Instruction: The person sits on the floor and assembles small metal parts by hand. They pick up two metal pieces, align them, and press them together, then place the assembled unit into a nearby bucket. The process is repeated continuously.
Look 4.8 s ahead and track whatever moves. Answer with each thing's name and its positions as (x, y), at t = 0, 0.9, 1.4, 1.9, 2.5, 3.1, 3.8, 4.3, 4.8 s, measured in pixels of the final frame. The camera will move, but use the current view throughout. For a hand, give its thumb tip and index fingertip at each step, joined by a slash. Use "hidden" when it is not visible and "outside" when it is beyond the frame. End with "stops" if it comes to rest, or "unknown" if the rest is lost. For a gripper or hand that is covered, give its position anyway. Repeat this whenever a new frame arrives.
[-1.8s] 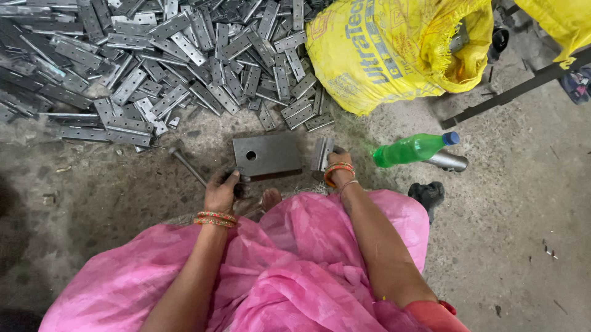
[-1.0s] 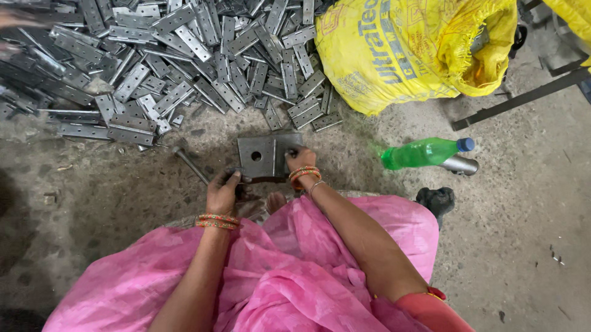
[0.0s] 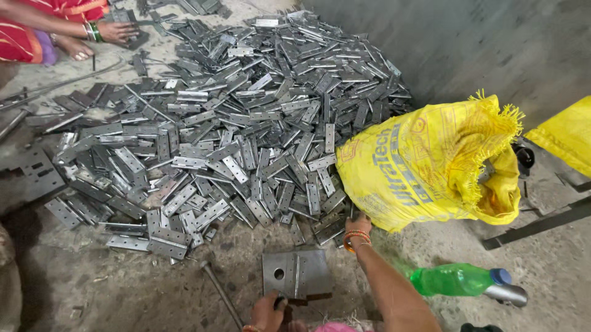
steel butt hinge: (301, 275) (301, 275) (301, 275) (305, 271) (294, 285) (299, 273) stops
left hand: (287, 298)/(281, 289) (285, 298)/(277, 290) (288, 288)/(285, 283) (296, 282)/(294, 277) (289, 293)/(280, 282) (299, 304)/(293, 278) (298, 313)/(293, 285) (293, 308)/(291, 288) (295, 303)/(293, 285)
right hand: (344, 210)/(359, 206) (355, 210)/(356, 219) (363, 233)/(368, 232) (311, 270)/(311, 263) (290, 290)/(299, 278) (297, 276)/(305, 267) (316, 266)/(328, 249) (349, 256)/(352, 239) (350, 259)/(352, 249)

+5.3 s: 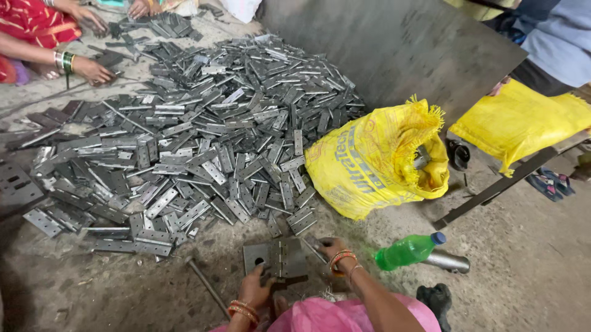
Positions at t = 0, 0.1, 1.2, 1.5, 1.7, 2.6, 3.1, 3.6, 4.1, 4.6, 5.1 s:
steel hinge leaf: (316, 245) (306, 253) (301, 238) (301, 238) (303, 237) (312, 237) (314, 237) (310, 238) (295, 241) (302, 246) (305, 261)
steel hinge leaf: (284, 280) (287, 281) (238, 242) (242, 237) (244, 246) (247, 247) (252, 242) (250, 241) (282, 253) (284, 258) (289, 279)
left hand: (276, 276)/(267, 263) (279, 274)/(266, 256) (243, 258)/(233, 248) (247, 247)/(236, 237) (244, 254)/(235, 245) (249, 263)/(239, 253) (254, 255)/(246, 252) (255, 255)/(244, 250) (282, 266)/(276, 255) (283, 268)/(277, 268) (288, 283)/(286, 277)
right hand: (311, 246)/(313, 241) (306, 257)/(304, 249) (290, 238)/(291, 231) (291, 238)/(290, 231) (292, 236)/(291, 230) (302, 236)/(301, 230) (304, 236)/(302, 229) (300, 239)/(299, 232) (287, 248)/(288, 242) (287, 254)/(287, 245) (297, 271)/(294, 257)

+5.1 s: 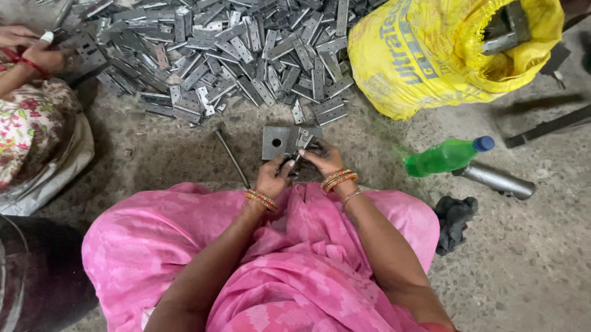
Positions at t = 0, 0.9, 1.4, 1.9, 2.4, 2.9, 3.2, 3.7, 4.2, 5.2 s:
steel butt hinge: (292, 141) hidden hidden hidden hidden hidden hidden (296, 144) (291, 145) (323, 141)
steel hinge leaf: (306, 140) (315, 135) (313, 140) (314, 141) (320, 133) (317, 142) (308, 146) (373, 130) (374, 134) hidden
steel hinge leaf: (295, 159) (298, 138) (303, 136) (304, 139) (308, 133) (304, 138) (300, 141) (368, 123) (368, 129) hidden
left hand: (293, 161)/(294, 157) (301, 157)/(295, 148) (293, 163)/(294, 150) (292, 161)/(292, 153) (292, 157)/(296, 146) (298, 148)/(302, 144) (294, 148)/(297, 148) (291, 151)/(275, 137) (289, 157)/(276, 137) (305, 128)/(289, 118)
right hand: (299, 149)/(302, 138) (312, 139)/(309, 131) (309, 143)/(307, 134) (303, 141)/(304, 132) (312, 136)/(310, 125) (314, 139)/(312, 131) (311, 133)/(315, 128) (382, 112)/(387, 113) (376, 119)/(385, 121) (336, 118)/(325, 123)

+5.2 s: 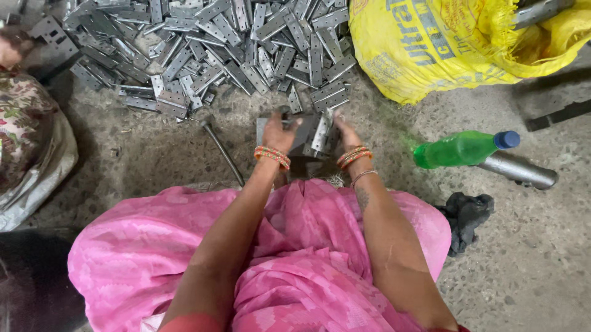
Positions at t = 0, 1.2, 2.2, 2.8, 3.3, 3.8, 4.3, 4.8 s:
steel butt hinge: (322, 134) (311, 136) stops
long steel bolt: (223, 153) (220, 148) (267, 114) (301, 123) (301, 129) (275, 119) (285, 134) (292, 116)
left hand: (302, 119)/(284, 108) (237, 167)/(226, 162) (266, 148)/(260, 135) (286, 157)/(284, 148) (287, 160)/(285, 153) (269, 151)/(265, 148) (278, 159)/(273, 159) (279, 155)/(275, 149)
right hand: (337, 109)/(324, 113) (298, 140)/(302, 122) (297, 137)/(298, 123) (298, 136)/(299, 123) (300, 134)/(301, 123) (300, 134)/(302, 123) (296, 139)/(299, 121) (293, 135)/(296, 124)

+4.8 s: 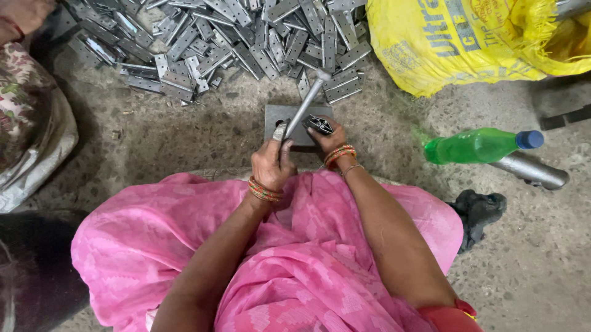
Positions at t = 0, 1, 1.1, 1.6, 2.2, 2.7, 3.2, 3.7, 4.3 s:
steel butt hinge: (319, 124) (320, 124) (321, 125) (320, 125) (321, 124) (320, 119) (340, 119) (352, 112) (295, 174)
long steel bolt: (305, 105) (310, 121) (322, 118) (320, 117) (307, 121) (236, 117) (244, 119) stops
left hand: (288, 145)/(284, 138) (293, 149)/(289, 149) (299, 150)/(295, 148) (297, 151)/(296, 144) (288, 147)/(284, 145) (239, 130)/(237, 128) (260, 140)/(255, 136) (266, 141)/(265, 135) (288, 208)/(289, 178)
right hand: (302, 125)/(306, 113) (304, 123)/(308, 113) (304, 123)/(307, 114) (304, 123)/(308, 113) (303, 123)/(309, 111) (305, 122)/(312, 107) (341, 103)/(336, 108) (358, 91)/(352, 94) (295, 164)/(289, 152)

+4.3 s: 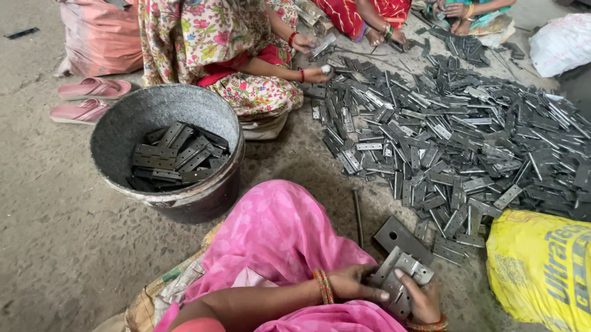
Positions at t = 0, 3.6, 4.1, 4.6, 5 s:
right hand: (402, 273)/(400, 262) outside outside (480, 304)/(481, 302) (470, 296)/(476, 297)

